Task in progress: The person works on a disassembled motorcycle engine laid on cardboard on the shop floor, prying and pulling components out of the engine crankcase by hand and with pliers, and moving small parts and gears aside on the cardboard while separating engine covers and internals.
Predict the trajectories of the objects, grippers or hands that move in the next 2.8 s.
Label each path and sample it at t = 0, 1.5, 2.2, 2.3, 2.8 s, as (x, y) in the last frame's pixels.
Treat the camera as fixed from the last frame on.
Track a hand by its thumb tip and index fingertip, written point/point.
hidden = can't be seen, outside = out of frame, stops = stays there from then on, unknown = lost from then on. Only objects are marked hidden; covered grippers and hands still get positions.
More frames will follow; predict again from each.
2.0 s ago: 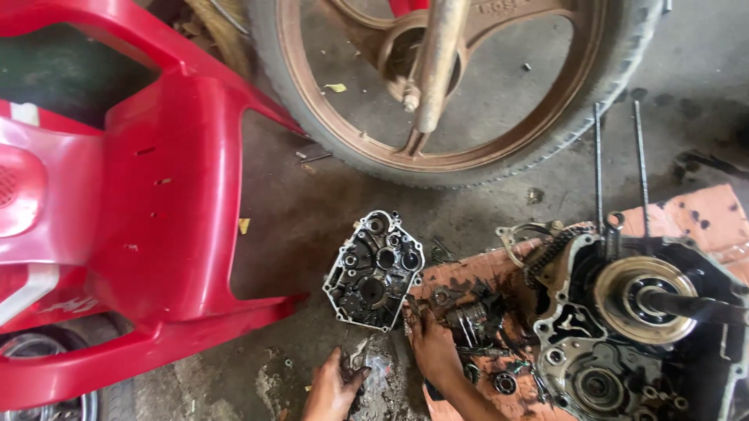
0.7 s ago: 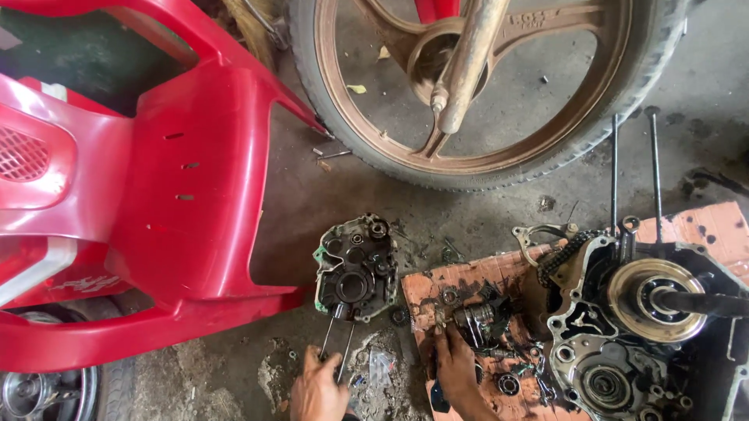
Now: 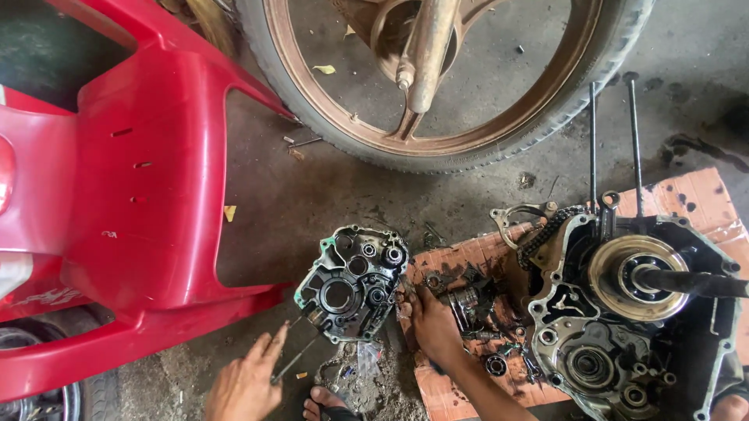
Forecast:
left hand: (269, 384)/(283, 318) (253, 376)/(271, 310) (248, 378)/(270, 311) stops
right hand: (414, 297)/(418, 294) (401, 305)/(404, 305) (404, 314)/(408, 300) stops

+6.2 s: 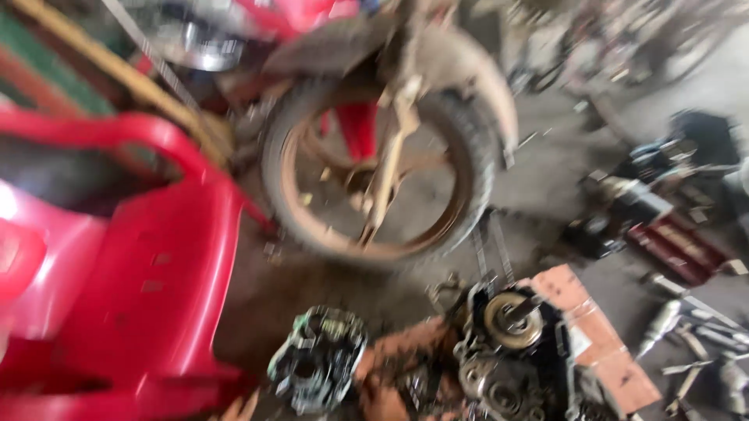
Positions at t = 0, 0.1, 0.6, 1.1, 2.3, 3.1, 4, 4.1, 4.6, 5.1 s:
small crankcase half with long studs: (316, 359) (328, 343) (340, 326) (341, 324) (345, 311) stops
left hand: outside/(262, 389) outside/(263, 375) (253, 405)/(274, 353) (256, 405)/(277, 350) (293, 417)/(285, 369) (323, 412)/(303, 379) (326, 416)/(306, 383) (328, 418)/(308, 383) (332, 419)/(309, 387) (333, 418)/(313, 387)
right hand: (366, 417)/(367, 406) (364, 387)/(364, 377) (390, 361)/(399, 359) (372, 378)/(373, 374) (378, 371)/(379, 367) (389, 355)/(391, 354) (381, 364)/(383, 357) (371, 374)/(367, 373) (364, 372)/(367, 376) (372, 370)/(373, 368)

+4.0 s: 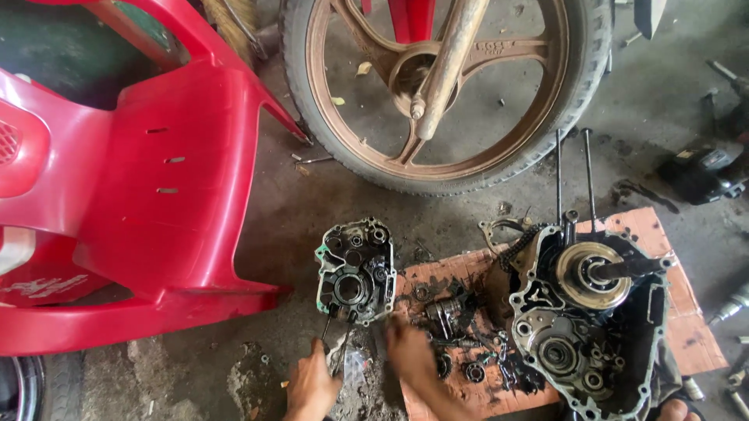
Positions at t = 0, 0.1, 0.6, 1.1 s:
right hand: (392, 327)/(393, 320) (381, 337)/(376, 336) (374, 336)/(376, 339) (382, 333)/(383, 330)

